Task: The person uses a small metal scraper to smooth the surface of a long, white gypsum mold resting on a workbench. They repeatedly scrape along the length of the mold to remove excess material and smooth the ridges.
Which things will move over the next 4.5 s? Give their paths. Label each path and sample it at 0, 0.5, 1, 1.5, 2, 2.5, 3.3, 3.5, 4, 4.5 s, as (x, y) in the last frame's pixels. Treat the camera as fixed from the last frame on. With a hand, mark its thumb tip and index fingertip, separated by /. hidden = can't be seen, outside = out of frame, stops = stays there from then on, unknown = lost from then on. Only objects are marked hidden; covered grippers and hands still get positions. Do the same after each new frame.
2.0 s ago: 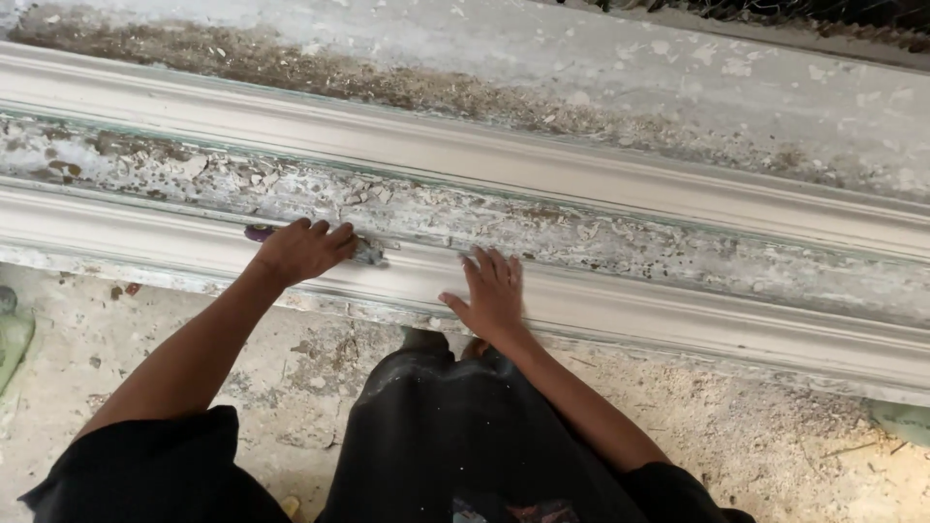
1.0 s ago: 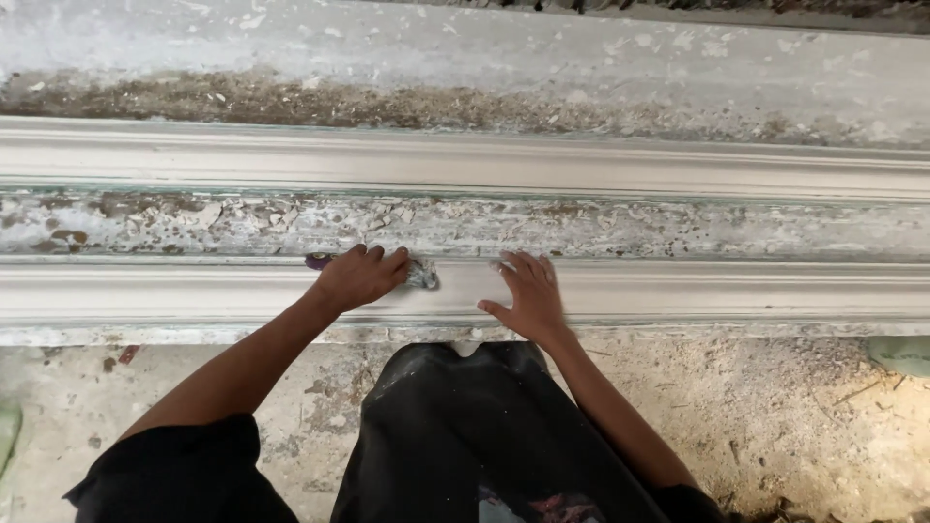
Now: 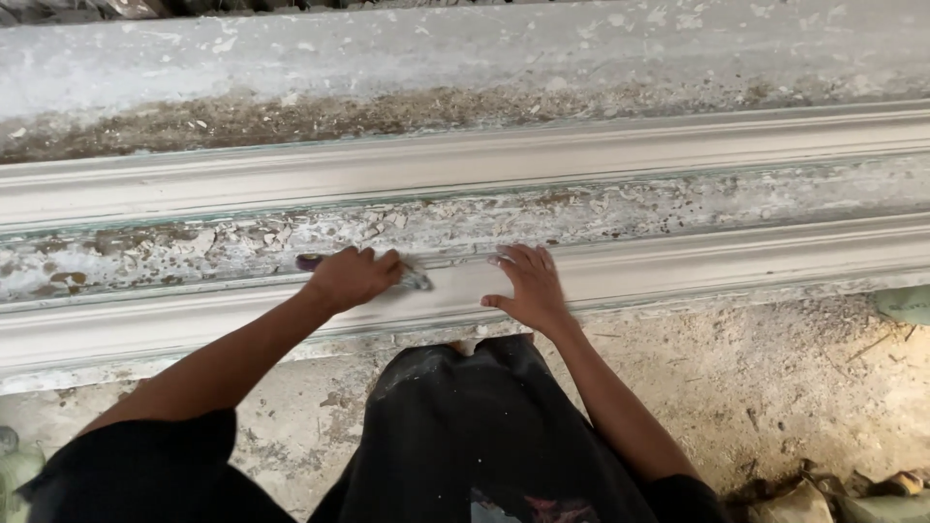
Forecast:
purple-handled metal scraper: (365, 270) (395, 262) (413, 260) (429, 260) (456, 254) (438, 255) (405, 305) (405, 306) (423, 296) (462, 267)
left hand: (380, 274)/(398, 268) (413, 267)/(424, 260) (426, 268)/(435, 258) (447, 266)/(450, 254) (472, 261)/(475, 249) (447, 261)/(471, 238) (417, 303)/(419, 277) (416, 303)/(418, 277) (432, 292)/(433, 270) (464, 269)/(482, 253)
right hand: (480, 301)/(492, 259) (481, 300)/(497, 258) (481, 300)/(504, 255) (510, 295)/(523, 255) (529, 291)/(543, 255) (527, 290)/(541, 254) (491, 286)/(502, 289) (539, 290)/(536, 292) (575, 285)/(586, 298) (564, 285)/(583, 248)

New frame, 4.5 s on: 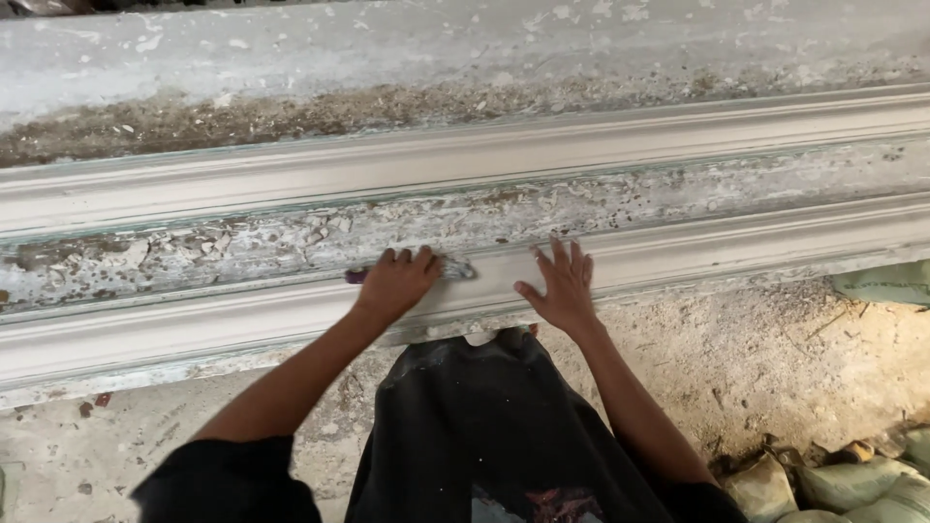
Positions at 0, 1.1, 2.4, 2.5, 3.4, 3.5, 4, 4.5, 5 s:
purple-handled metal scraper: (410, 272) (402, 262) (464, 256) (445, 259) (485, 255) (490, 255) (508, 253) (490, 272) (501, 284)
left hand: (412, 274)/(430, 256) (408, 269)/(427, 254) (472, 265)/(484, 252) (453, 267)/(466, 253) (494, 263)/(505, 248) (498, 264)/(508, 251) (517, 261)/(521, 252) (498, 275)/(508, 264) (515, 286)/(522, 266)
right hand: (515, 285)/(535, 247) (516, 285)/(535, 246) (518, 290)/(539, 251) (522, 289)/(542, 251) (542, 291)/(565, 249) (554, 290)/(571, 249) (561, 290)/(577, 247) (581, 281)/(605, 243) (583, 285)/(603, 245)

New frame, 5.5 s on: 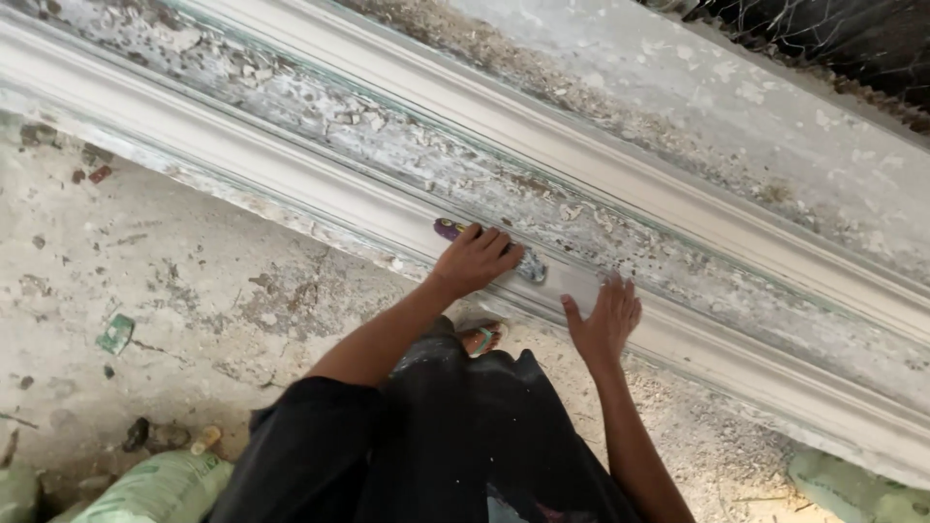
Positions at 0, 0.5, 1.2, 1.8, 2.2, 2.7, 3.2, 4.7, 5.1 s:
purple-handled metal scraper: (491, 250) (496, 252) (492, 247) (493, 240) (482, 229) (527, 241) (545, 248) (573, 259) (583, 265)
left hand: (502, 259)/(516, 246) (507, 264)/(520, 252) (503, 257)/(522, 244) (501, 252)/(519, 240) (488, 238)/(508, 230) (530, 250)/(540, 245) (552, 257)/(561, 251) (588, 270)/(592, 264) (592, 277)/(592, 269)
right hand: (563, 298)/(603, 275) (567, 302)/(615, 279) (562, 305)/(592, 277) (590, 299)/(605, 294) (631, 294)/(637, 292) (631, 286)/(637, 279) (586, 303)/(613, 280) (589, 306)/(629, 288) (592, 310)/(632, 294)

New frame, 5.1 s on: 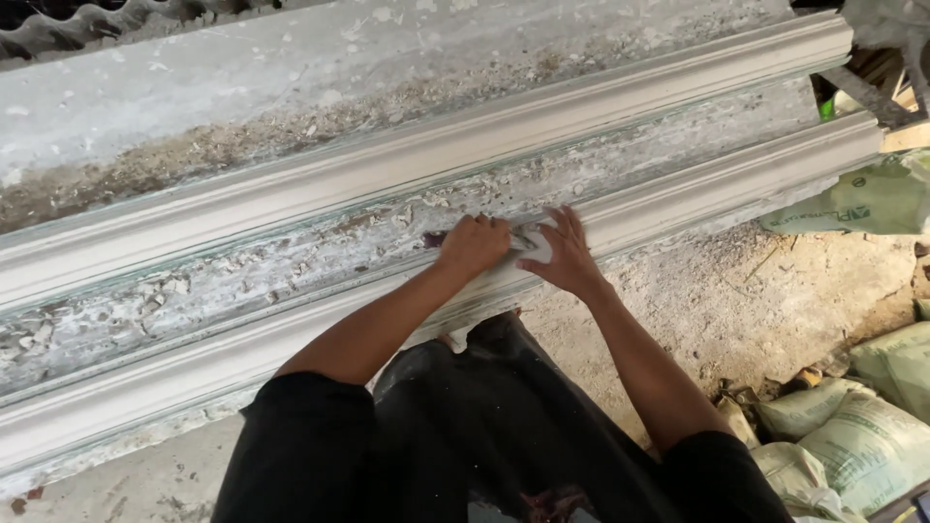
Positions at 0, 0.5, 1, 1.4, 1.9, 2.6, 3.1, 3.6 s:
purple-handled metal scraper: (481, 240) (431, 282) (490, 279) (481, 287) (486, 261) (500, 239) (534, 234) (568, 224)
left hand: (496, 242)/(491, 235) (440, 277)/(446, 254) (493, 273)/(488, 249) (487, 289)/(489, 262) (492, 267)/(503, 246) (513, 241)/(518, 225) (550, 234)/(549, 221) (587, 221)/(581, 208)
right hand: (519, 266)/(536, 227) (571, 227)/(577, 223) (628, 189)/(627, 185) (611, 191)/(616, 185) (618, 213)/(617, 199) (610, 240)/(611, 202) (607, 246)/(606, 206) (606, 247)/(622, 198)

